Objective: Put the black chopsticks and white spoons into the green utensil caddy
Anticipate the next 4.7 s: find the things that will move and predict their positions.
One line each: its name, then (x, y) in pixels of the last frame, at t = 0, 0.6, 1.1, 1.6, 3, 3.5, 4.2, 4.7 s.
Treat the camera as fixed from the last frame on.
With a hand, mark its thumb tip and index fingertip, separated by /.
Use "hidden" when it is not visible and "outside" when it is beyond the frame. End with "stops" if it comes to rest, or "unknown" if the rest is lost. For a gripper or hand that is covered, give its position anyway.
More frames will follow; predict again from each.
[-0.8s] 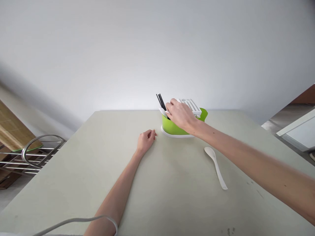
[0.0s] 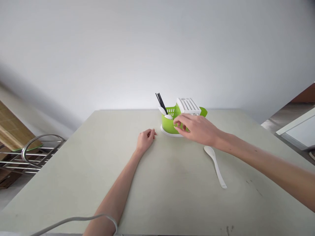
white spoon: (216, 164) (216, 164) (214, 163) (213, 165) (181, 106) (175, 113) (174, 119) (178, 118)
right hand: (178, 128)/(176, 127) (216, 142)/(216, 143) (202, 148)/(207, 147) (199, 150)/(201, 151) (183, 101)/(177, 103) (177, 114)/(173, 114) (176, 122)/(172, 119) (192, 136)/(186, 137)

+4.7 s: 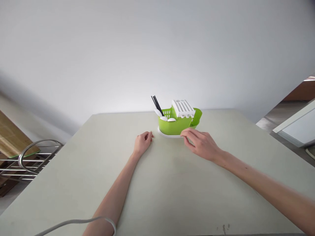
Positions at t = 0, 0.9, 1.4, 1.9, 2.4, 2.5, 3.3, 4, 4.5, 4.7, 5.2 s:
green utensil caddy: (178, 123) (178, 123) (178, 123) (178, 123) (179, 122) (179, 122) (191, 123) (184, 125) stops
left hand: (152, 132)/(153, 139) (152, 144)/(148, 144) (151, 143)/(149, 145) (152, 144)/(150, 145) (152, 144)/(150, 146) (150, 144)/(148, 146) (126, 149)/(123, 150) (124, 149)/(121, 151) (130, 157)/(126, 159) stops
right hand: (187, 137)/(182, 139) (193, 147)/(190, 150) (192, 144)/(190, 145) (191, 144)/(191, 136) (185, 130)/(191, 128) (185, 130)/(192, 129) (197, 132)/(206, 129) (169, 148)/(172, 147) (160, 150)/(162, 151) stops

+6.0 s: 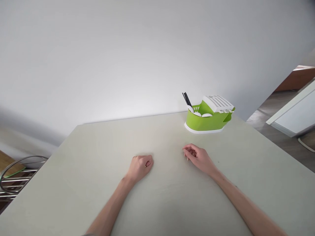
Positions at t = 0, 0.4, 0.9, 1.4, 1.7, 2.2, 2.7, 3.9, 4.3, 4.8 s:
green utensil caddy: (209, 118) (209, 118) (209, 118) (209, 118) (209, 118) (209, 118) (209, 118) (192, 125) (202, 121) (201, 127)
left hand: (147, 162)/(144, 164) (147, 162)/(145, 164) (147, 162)/(145, 165) (147, 162)/(145, 164) (147, 162)/(145, 165) (148, 162)/(145, 164) (148, 162)/(146, 165) (149, 162)/(146, 164) (170, 145)/(164, 149) (164, 130)/(160, 140)
right hand: (184, 150)/(183, 152) (184, 150)/(183, 152) (184, 150)/(184, 152) (184, 150)/(183, 152) (184, 150)/(183, 152) (186, 149)/(185, 151) (211, 138)/(221, 127) (199, 138)/(199, 131) (210, 139)/(208, 132) (213, 145)/(209, 137)

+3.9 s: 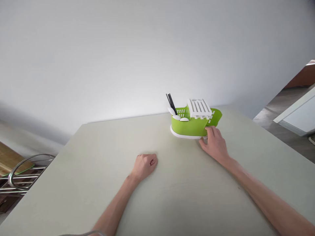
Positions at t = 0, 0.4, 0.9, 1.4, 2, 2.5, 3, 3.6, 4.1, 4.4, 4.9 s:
green utensil caddy: (195, 123) (204, 120) (203, 126) (206, 125) stops
bunch of black chopsticks: (172, 105) (172, 105) (172, 105) (172, 105) (190, 101) (204, 83) hidden (181, 158) (136, 176) (143, 175) (143, 175)
left hand: (151, 161)/(148, 163) (172, 144)/(166, 148) (167, 129)/(162, 139) (166, 84)/(166, 92) (188, 82)/(181, 90) (169, 68)/(155, 73) (166, 37)/(118, 53) (136, 128)/(118, 134) (113, 141)/(111, 139) (106, 147)/(107, 143) (103, 158)/(93, 154)
right hand: (202, 137)/(203, 130) (213, 138)/(211, 131) (216, 144)/(213, 136) (219, 143)/(215, 136) (220, 142)/(215, 136) (220, 143)/(216, 136) stops

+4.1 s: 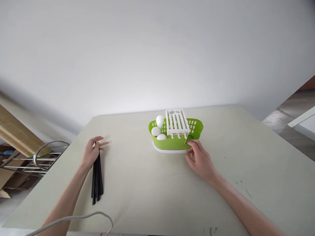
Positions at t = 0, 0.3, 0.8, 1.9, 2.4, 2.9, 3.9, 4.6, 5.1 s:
white spoon: (161, 137) (161, 137) (161, 137) (161, 137) (161, 137) (161, 137) (158, 127) (163, 128) (162, 123)
white spoon: (156, 131) (156, 131) (156, 131) (156, 131) (156, 131) (156, 131) (155, 123) (158, 125) (157, 122)
white spoon: (160, 121) (160, 121) (160, 121) (160, 121) (160, 121) (160, 121) (155, 118) (157, 118) (155, 114)
left hand: (102, 140)/(102, 138) (97, 145)/(99, 141) (94, 153)/(89, 149) (81, 155)/(78, 149) (138, 154)/(135, 140) (173, 141)/(164, 120) (164, 127)/(159, 122) (165, 124)/(160, 125) (163, 121)/(160, 121)

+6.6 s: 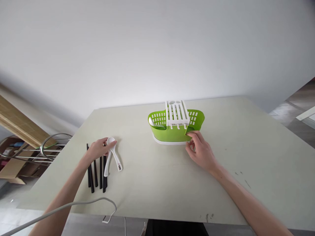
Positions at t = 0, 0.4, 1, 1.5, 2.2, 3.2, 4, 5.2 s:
green utensil caddy: (176, 127) (176, 126) (175, 127) (176, 127) (175, 127) (175, 127) (176, 125) (117, 114)
white spoon: (151, 121) (151, 121) (151, 121) (152, 123) (138, 118) (124, 160) (123, 153) (123, 153)
left hand: (118, 143)/(113, 147) (112, 143)/(107, 146) (111, 131)/(111, 134) (159, 123)/(157, 114) (122, 111)/(127, 105) (130, 139)/(133, 137) (183, 133)/(190, 117) (115, 111)/(112, 105)

